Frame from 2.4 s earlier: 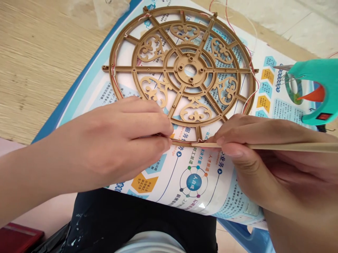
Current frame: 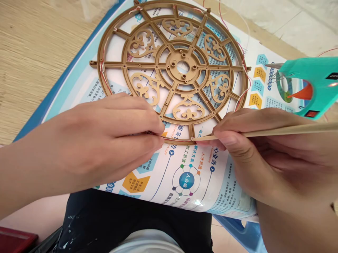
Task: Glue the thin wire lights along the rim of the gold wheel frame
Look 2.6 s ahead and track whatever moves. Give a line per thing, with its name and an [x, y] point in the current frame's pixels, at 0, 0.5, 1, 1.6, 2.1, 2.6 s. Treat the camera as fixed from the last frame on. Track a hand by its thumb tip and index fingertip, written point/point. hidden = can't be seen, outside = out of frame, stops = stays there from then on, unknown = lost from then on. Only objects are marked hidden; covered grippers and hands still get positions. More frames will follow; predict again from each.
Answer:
long thin wooden stick: [275, 131] [298, 126] hidden hidden hidden hidden
left hand: [158, 145]/[154, 153] [162, 150]/[158, 155] [163, 146]/[163, 152] [155, 152]/[159, 155] unknown
right hand: [210, 135]/[221, 139] [213, 134]/[224, 142] [220, 128]/[223, 145] unknown

